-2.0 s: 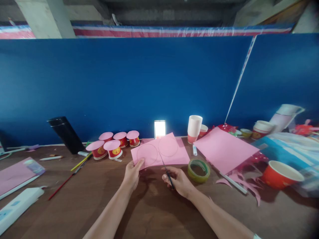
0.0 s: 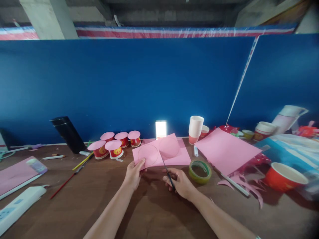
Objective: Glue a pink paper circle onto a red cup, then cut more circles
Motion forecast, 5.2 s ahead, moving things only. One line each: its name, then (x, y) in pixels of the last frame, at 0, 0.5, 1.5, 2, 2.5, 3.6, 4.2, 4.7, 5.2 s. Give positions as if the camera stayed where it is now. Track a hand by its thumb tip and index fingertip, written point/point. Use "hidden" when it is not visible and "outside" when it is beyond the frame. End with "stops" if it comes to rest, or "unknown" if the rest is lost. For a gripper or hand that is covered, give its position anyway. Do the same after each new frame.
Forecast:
pink paper with traced circles: (156, 151) (149, 151) (156, 154) (161, 156) (161, 157) (153, 153) (156, 158) (164, 163) (165, 164)
black-handled scissors: (168, 174) (165, 173) (167, 173) (171, 171) (171, 171) (168, 171) (169, 171) (173, 169) (174, 169)
left hand: (146, 159)/(145, 159) (141, 157)/(140, 158) (147, 159)/(146, 161) (151, 162)/(152, 163) (151, 162)/(152, 163) (144, 159)/(142, 161) (149, 161)/(147, 163) (156, 166)/(155, 169) (157, 167)/(156, 171)
right hand: (163, 176)/(163, 172) (163, 180)/(163, 177) (164, 177)/(163, 175) (166, 174)/(168, 176) (166, 174)/(168, 176) (167, 176)/(163, 174) (167, 175)/(165, 177) (169, 171)/(168, 172) (169, 170)/(168, 170)

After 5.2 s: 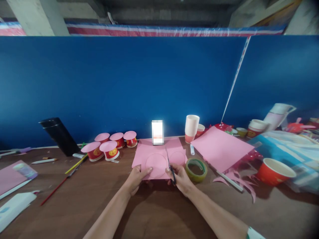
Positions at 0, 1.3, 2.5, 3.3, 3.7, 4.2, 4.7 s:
pink paper with traced circles: (161, 164) (156, 157) (159, 156) (154, 163) (151, 163) stops
black-handled scissors: (170, 168) (168, 167) (173, 160) (168, 166) (169, 167) (169, 166) (164, 169)
left hand: (153, 167)/(153, 171) (147, 164)/(145, 158) (148, 163)/(146, 161) (157, 169)/(159, 168) (153, 166)/(152, 165) (154, 167)/(153, 164) (150, 166)/(153, 165)
right hand: (166, 170)/(164, 170) (163, 174)/(170, 163) (166, 165)/(172, 154) (163, 172)/(166, 159) (165, 169)/(170, 170) (167, 169)/(168, 166) (164, 173)/(164, 170)

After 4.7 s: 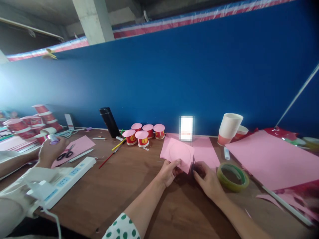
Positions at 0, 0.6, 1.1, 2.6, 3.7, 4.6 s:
pink paper with traced circles: (180, 155) (185, 161) (177, 153) stops
black-handled scissors: (193, 165) (199, 176) (197, 164) (195, 167) stops
left hand: (180, 160)/(182, 159) (186, 167)/(186, 161) (181, 158)/(180, 160) (183, 160)/(180, 159) stops
right hand: (194, 170)/(193, 166) (191, 176)/(191, 162) (195, 167)/(194, 159) (192, 171)/(190, 168) stops

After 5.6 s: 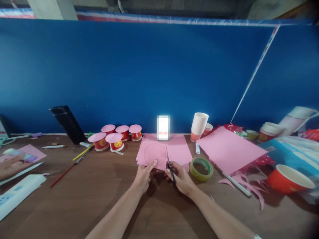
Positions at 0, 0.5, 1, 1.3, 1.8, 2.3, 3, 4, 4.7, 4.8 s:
black-handled scissors: (169, 167) (170, 165) (173, 162) (172, 161) (172, 159) (172, 160) (171, 161) (167, 163) stops
right hand: (166, 170)/(165, 168) (167, 168)/(165, 163) (169, 166)/(170, 156) (170, 165)/(170, 156) (171, 165)/(170, 155) (170, 165)/(170, 156) (167, 168)/(167, 160) (165, 171)/(162, 167) stops

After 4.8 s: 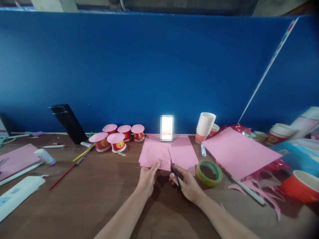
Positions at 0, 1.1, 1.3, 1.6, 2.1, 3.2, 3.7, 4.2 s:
left hand: (161, 160)/(159, 159) (161, 160)/(159, 160) (161, 160)/(159, 160) (161, 161)/(159, 161) (163, 162)/(162, 163) stops

